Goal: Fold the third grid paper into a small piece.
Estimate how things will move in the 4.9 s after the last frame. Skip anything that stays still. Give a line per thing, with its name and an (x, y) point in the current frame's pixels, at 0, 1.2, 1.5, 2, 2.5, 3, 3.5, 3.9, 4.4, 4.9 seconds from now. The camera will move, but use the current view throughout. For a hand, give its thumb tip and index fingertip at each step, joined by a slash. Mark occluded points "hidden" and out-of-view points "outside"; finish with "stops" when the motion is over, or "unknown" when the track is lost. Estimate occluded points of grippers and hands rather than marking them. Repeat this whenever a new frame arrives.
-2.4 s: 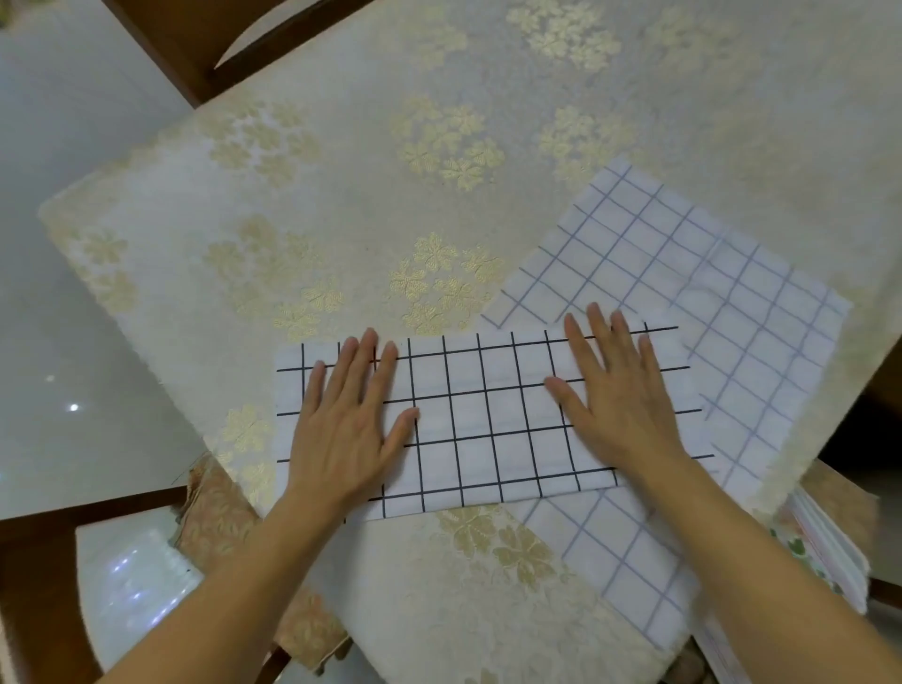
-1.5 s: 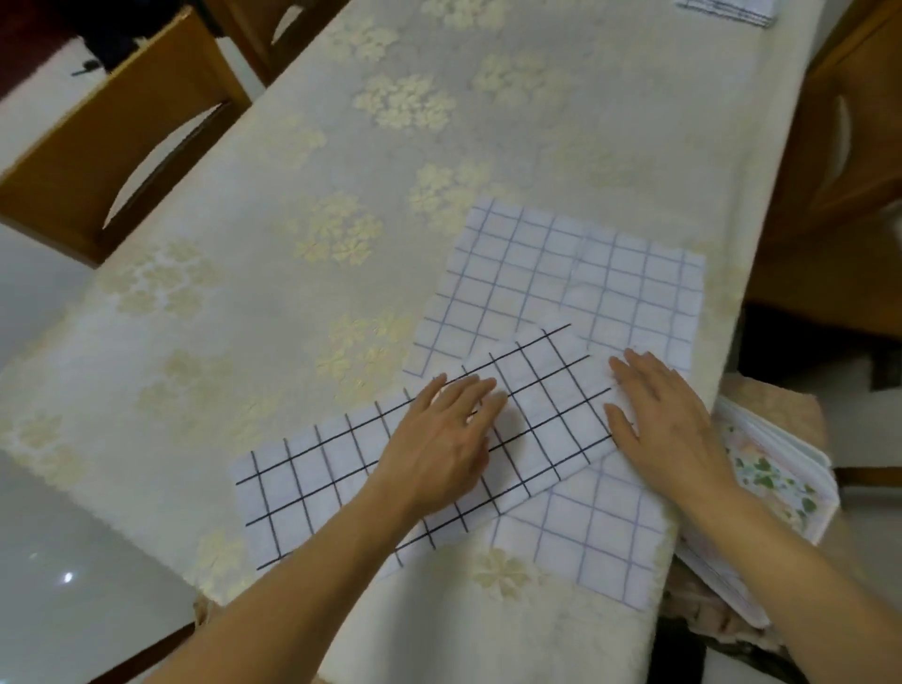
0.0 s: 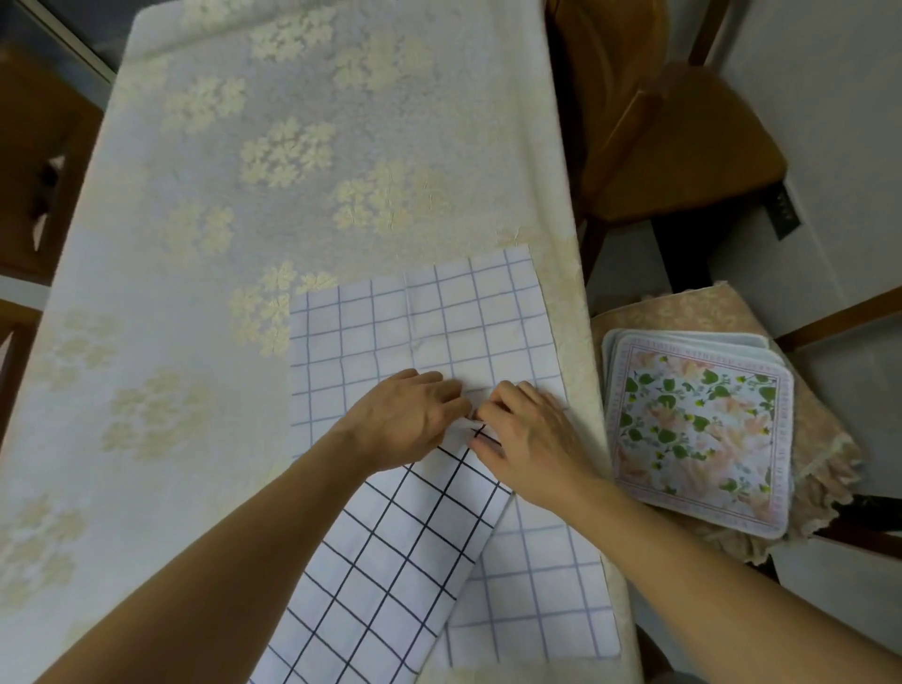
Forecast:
white paper with black grid lines: (383, 564) (325, 652) (310, 683) (325, 667) (315, 680) (336, 663) (335, 658) (334, 660) (330, 663) (339, 669)
left hand: (437, 420)/(457, 417) (329, 522)/(370, 491) (249, 630)/(309, 576) outside/(267, 656) outside/(257, 637) (355, 653)/(294, 614) (363, 676)/(295, 634) (343, 676)/(276, 637) (318, 683)/(253, 647) (351, 637)/(352, 573)
right hand: (478, 436)/(488, 429) (412, 559)/(378, 523) (330, 666)/(313, 635) outside (328, 656)/(312, 625) (328, 613)/(310, 528) (357, 657)/(334, 560) (359, 651)/(343, 547) (365, 642)/(356, 540) (425, 607)/(413, 555)

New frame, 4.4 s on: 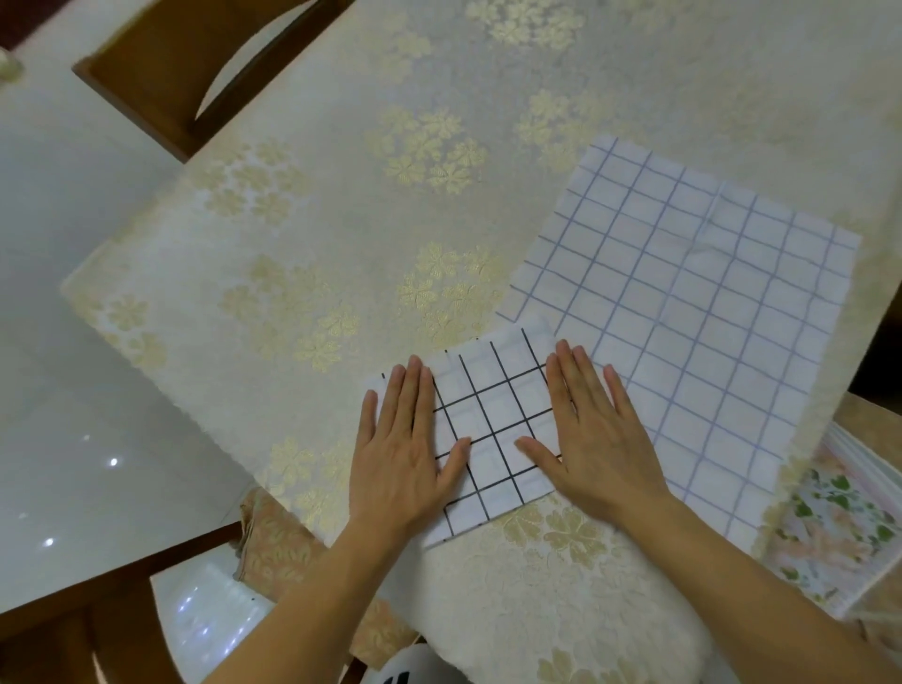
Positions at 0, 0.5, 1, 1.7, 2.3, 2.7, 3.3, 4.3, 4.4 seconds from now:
white paper with black grid lines: (479, 430) (486, 439) (488, 441) (504, 428) (580, 380) (574, 379) (547, 406) (545, 413) (544, 414)
left hand: (461, 437)/(421, 375) (517, 424)/(547, 378) (548, 373)/(571, 365) (562, 349)/(568, 351) (593, 300)/(618, 301) (557, 309)/(610, 288) (476, 395)/(523, 378) (541, 402)/(566, 346) (535, 400)/(557, 341)
right hand: (521, 436)/(559, 359) (585, 448)/(600, 404) (583, 425)/(597, 404) (577, 395)/(599, 388) (654, 339)/(650, 314) (632, 380)/(637, 331) (537, 471)/(532, 411) (535, 420)/(595, 376) (540, 431)/(608, 385)

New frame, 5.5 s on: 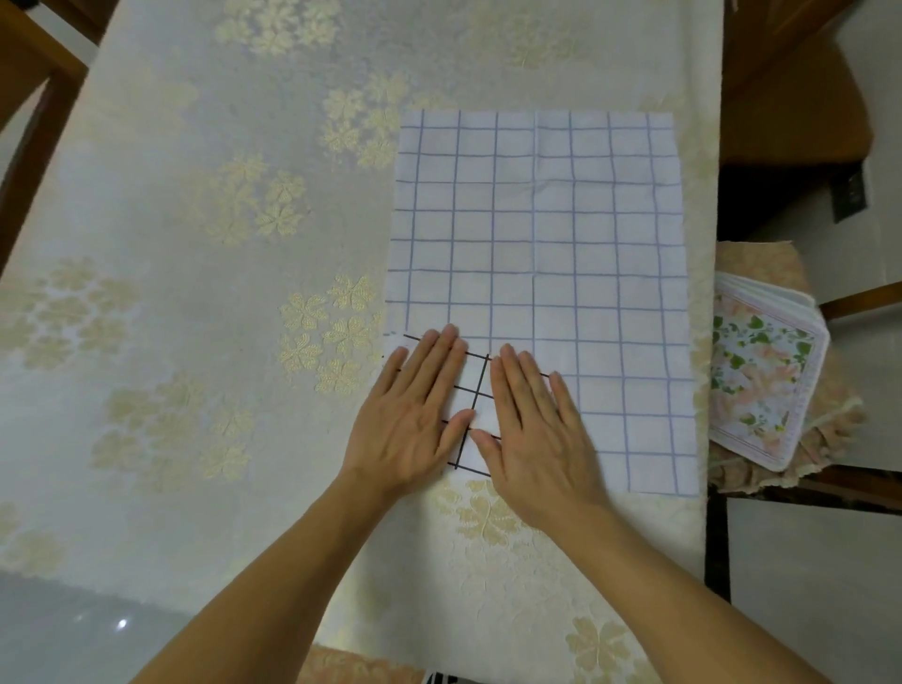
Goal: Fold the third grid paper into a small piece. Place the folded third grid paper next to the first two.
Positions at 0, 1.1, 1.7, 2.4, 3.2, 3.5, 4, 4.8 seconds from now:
white paper with black grid lines: (469, 412) (465, 410) (461, 413) (502, 420) (637, 512) (651, 536) outside outside
left hand: (465, 405)/(451, 343) (385, 385)/(368, 383) (380, 384)/(373, 400) (412, 425)/(412, 412) (505, 478)/(511, 534) (510, 530)/(530, 602) outside outside
right hand: (480, 424)/(506, 362) (540, 417)/(552, 440) (526, 413)/(539, 437) (590, 379)/(613, 429) (764, 446)/(774, 510) (763, 451)/(772, 508) (695, 580)/(747, 633) outside

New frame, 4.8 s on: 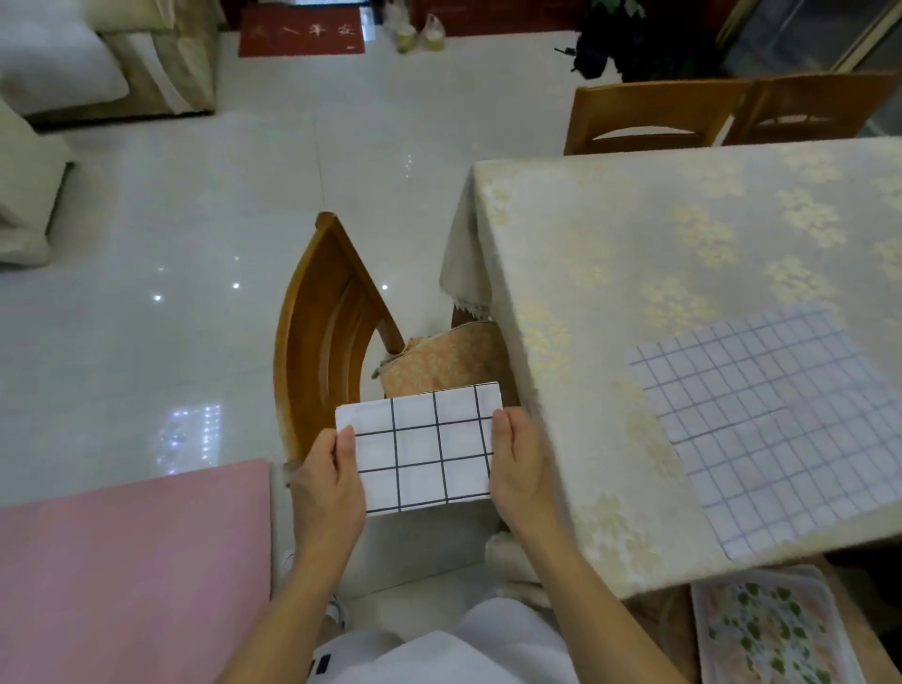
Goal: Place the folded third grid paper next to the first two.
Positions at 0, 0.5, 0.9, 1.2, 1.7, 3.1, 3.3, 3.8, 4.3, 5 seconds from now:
white paper with black grid lines: (423, 448) (202, 374) (150, 318) (158, 221) (197, 113) (431, 13) (483, 3) (557, 6) outside outside
left hand: (346, 430)/(359, 455) (122, 349)/(108, 387) (83, 298)/(65, 329) (99, 203)/(86, 228) (150, 95)/(141, 116) outside outside outside outside outside
right hand: (502, 413)/(487, 436) (290, 350)/(275, 371) (234, 297)/(223, 326) (229, 204)/(219, 229) (259, 106)/(246, 122) (468, 29)/(454, 37) (521, 20)/(505, 24) (590, 23)/(575, 24) outside (798, 0)/outside

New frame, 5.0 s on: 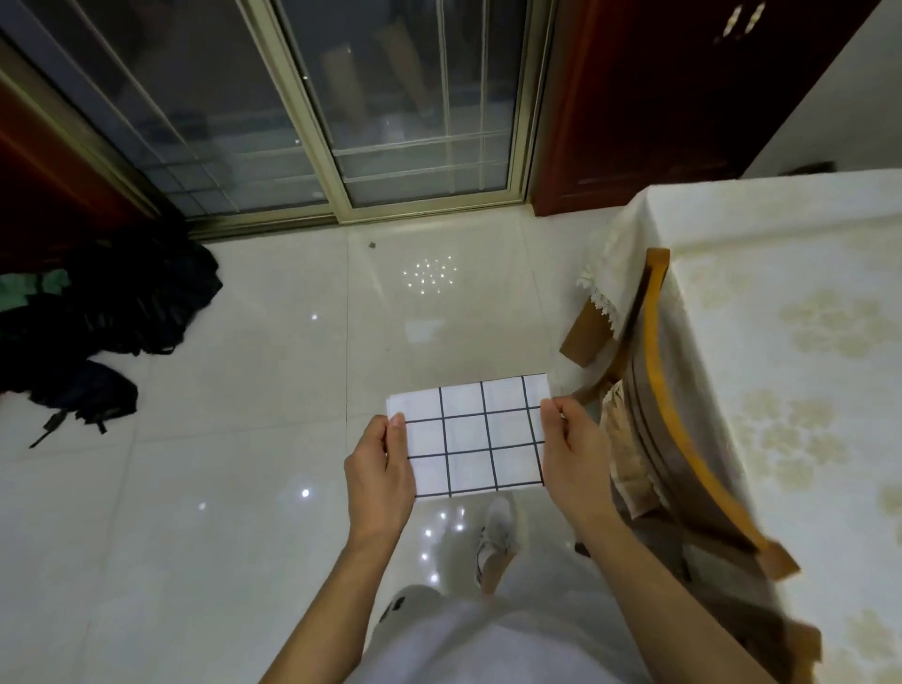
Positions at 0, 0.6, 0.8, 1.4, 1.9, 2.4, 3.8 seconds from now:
white paper with black grid lines: (471, 436) (499, 232) (499, 169) (532, 81) (637, 48) (756, 44) outside
left hand: (396, 418)/(399, 459) (448, 203)/(450, 229) (454, 137)/(454, 155) (497, 52)/(493, 59) (618, 6)/(612, 23) (751, 4)/(737, 5) outside
right hand: (548, 402)/(545, 432) (562, 209)/(558, 222) (557, 146)/(547, 165) (585, 73)/(574, 77) (688, 48)/(673, 56) (803, 55)/(780, 66) outside

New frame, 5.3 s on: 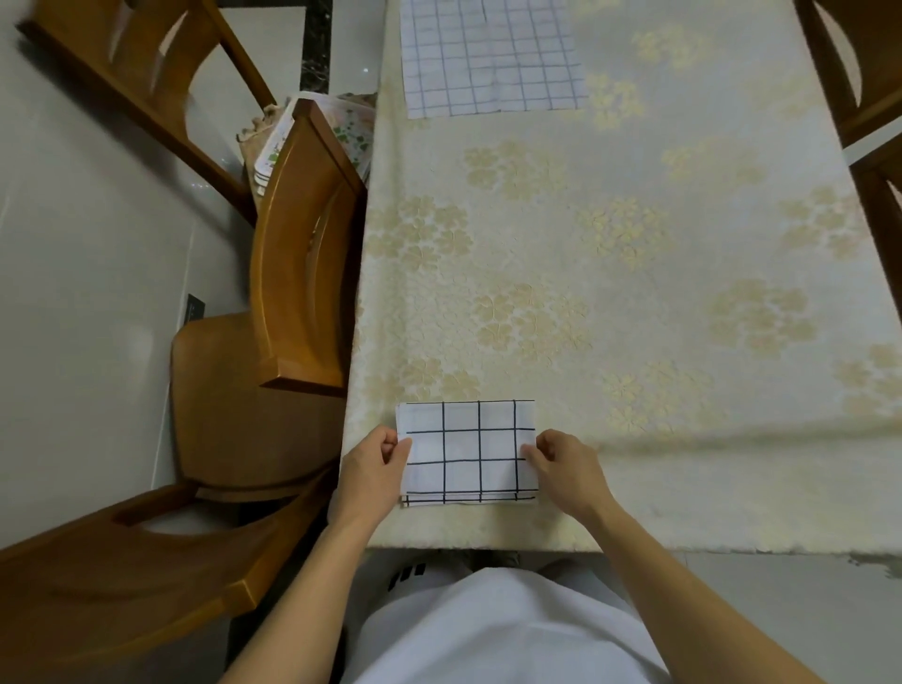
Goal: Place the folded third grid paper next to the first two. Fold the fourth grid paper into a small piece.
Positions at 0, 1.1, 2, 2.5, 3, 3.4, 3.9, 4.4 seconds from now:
left hand: (405, 441)/(400, 460) (400, 435)/(398, 436) (528, 440)/(522, 398) (576, 473)/(571, 432) (743, 542)/(737, 501) outside outside outside
right hand: (527, 447)/(542, 470) (556, 442)/(557, 447) (616, 455)/(629, 396) (669, 508)/(690, 454) (826, 637)/(867, 596) outside outside outside

